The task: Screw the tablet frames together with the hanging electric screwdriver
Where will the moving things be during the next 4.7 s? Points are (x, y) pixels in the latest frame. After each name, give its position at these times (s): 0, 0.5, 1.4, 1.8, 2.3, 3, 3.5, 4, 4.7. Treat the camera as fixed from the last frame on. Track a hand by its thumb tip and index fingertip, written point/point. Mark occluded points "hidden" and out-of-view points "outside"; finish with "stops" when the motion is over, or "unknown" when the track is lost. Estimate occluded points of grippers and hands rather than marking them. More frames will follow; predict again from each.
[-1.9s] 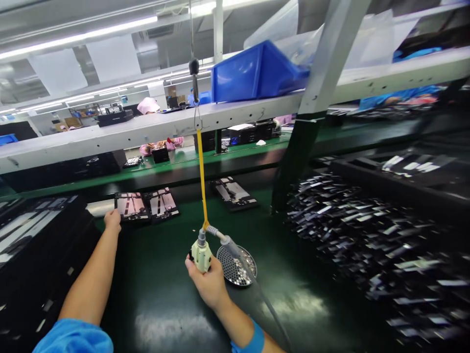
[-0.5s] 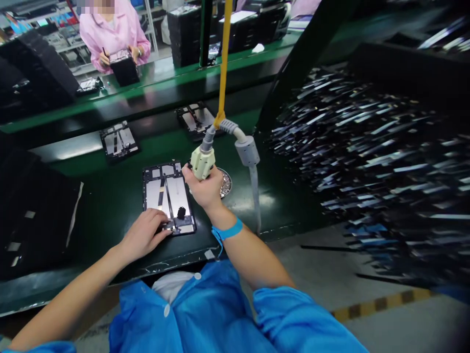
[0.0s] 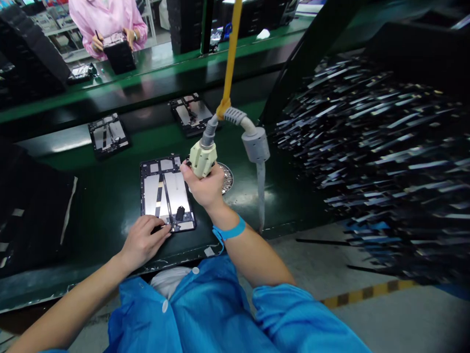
pale green electric screwdriver: (203, 158) (231, 158) (236, 166) (217, 170) (188, 184) (220, 174) (240, 169) (240, 168) (201, 176)
black and silver tablet frame: (167, 194) (166, 182) stops
left hand: (165, 233)/(172, 227) (167, 218)/(174, 213) (167, 217)/(175, 212) (170, 213)/(177, 208) stops
right hand: (181, 166)/(186, 163) (205, 163)/(209, 160) (211, 169)/(218, 166) (192, 174)/(197, 167) (165, 193)/(169, 183) (193, 179)/(197, 172) (216, 168)/(221, 165) (216, 169)/(221, 166) (176, 181)/(181, 173)

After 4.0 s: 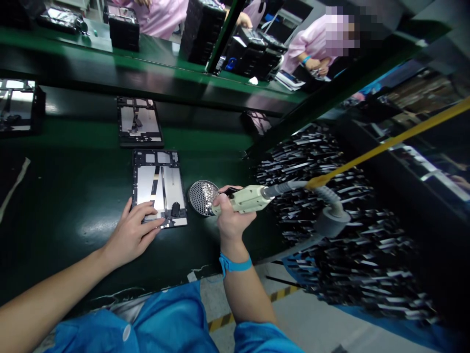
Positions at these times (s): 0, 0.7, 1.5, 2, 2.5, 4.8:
pale green electric screwdriver: (246, 199) (177, 220) (115, 221) (118, 222) (123, 228) (366, 279)
black and silver tablet frame: (159, 188) (128, 193) (118, 190) (118, 190) (119, 191) (205, 113)
black and silver tablet frame: (139, 121) (139, 121) (139, 121) (139, 121) (139, 121) (80, 94)
left hand: (154, 227)/(164, 222) (157, 229)/(163, 219) (157, 230)/(164, 219) (157, 229)/(164, 218) (157, 230)/(163, 220) (57, 88)/(55, 95)
right hand: (221, 192)/(225, 191) (190, 203)/(197, 195) (162, 211)/(169, 201) (158, 215)/(166, 201) (154, 217)/(161, 209) (178, 202)/(181, 200)

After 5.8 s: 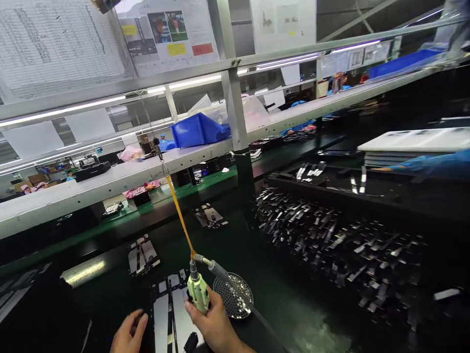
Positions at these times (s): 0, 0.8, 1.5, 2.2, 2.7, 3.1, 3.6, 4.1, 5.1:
pale green electric screwdriver: (198, 292) (165, 260) (158, 260) stops
round metal screw tray: (234, 295) (234, 295) (228, 301) (242, 332) (241, 336) (243, 332) stops
right hand: (188, 303)/(192, 303) (200, 277)/(205, 263) (221, 316)/(222, 281) outside/(231, 303) outside/(230, 310) outside/(234, 316) outside/(230, 336) outside/(235, 332) (225, 307)/(228, 308)

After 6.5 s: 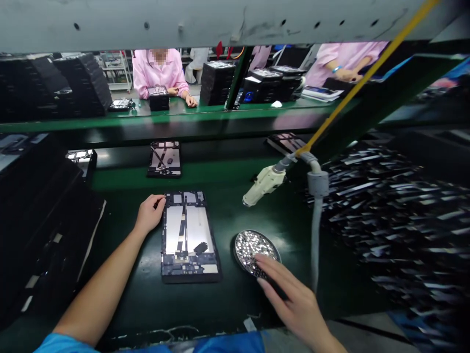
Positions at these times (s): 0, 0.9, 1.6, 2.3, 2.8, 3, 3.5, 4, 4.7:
round metal screw tray: (256, 253) (256, 253) (256, 253) (256, 253) (252, 256) (257, 261) (247, 261) (244, 257) (238, 249)
black and silver tablet frame: (164, 158) (169, 162) (220, 158) stops
left hand: (165, 200)/(167, 200) (157, 164)/(155, 165) unknown
right hand: (261, 281)/(254, 263) (258, 266)/(250, 266) (275, 268)/(267, 259) (255, 267)/(259, 256) (241, 268)/(258, 241) (241, 275)/(261, 248) (238, 275)/(250, 248) (251, 284)/(237, 247) (245, 246)/(244, 221)

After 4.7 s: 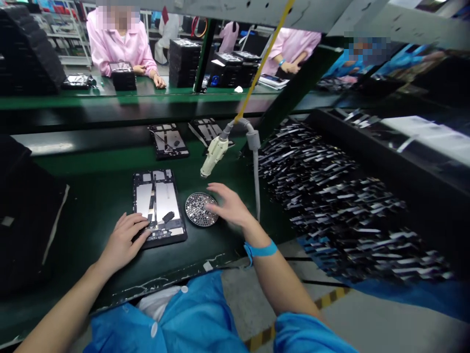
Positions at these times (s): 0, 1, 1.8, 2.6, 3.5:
pale green electric screwdriver: (214, 155) (222, 161) (211, 170) (207, 170) (206, 167)
left hand: (147, 232)/(150, 225) (159, 240)/(165, 233) (158, 239)/(166, 232) (155, 240)/(163, 233) (157, 232)/(165, 227)
right hand: (206, 206)/(207, 187) (202, 164)/(201, 161) (192, 175)/(194, 169) (192, 176)/(195, 169) (195, 173)/(197, 168)

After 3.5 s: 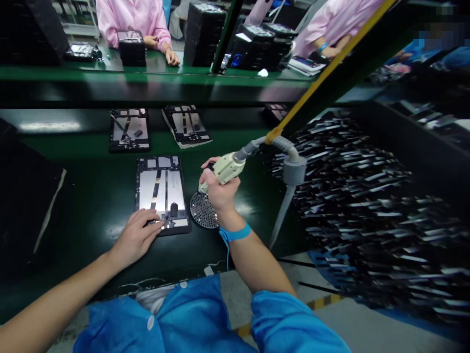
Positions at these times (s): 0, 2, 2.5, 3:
pale green electric screwdriver: (226, 170) hidden (226, 143) (226, 143)
black and silver tablet frame: (129, 128) (103, 110) (84, 126) hidden
left hand: (156, 228)/(165, 224) (83, 105)/(83, 110) outside unknown

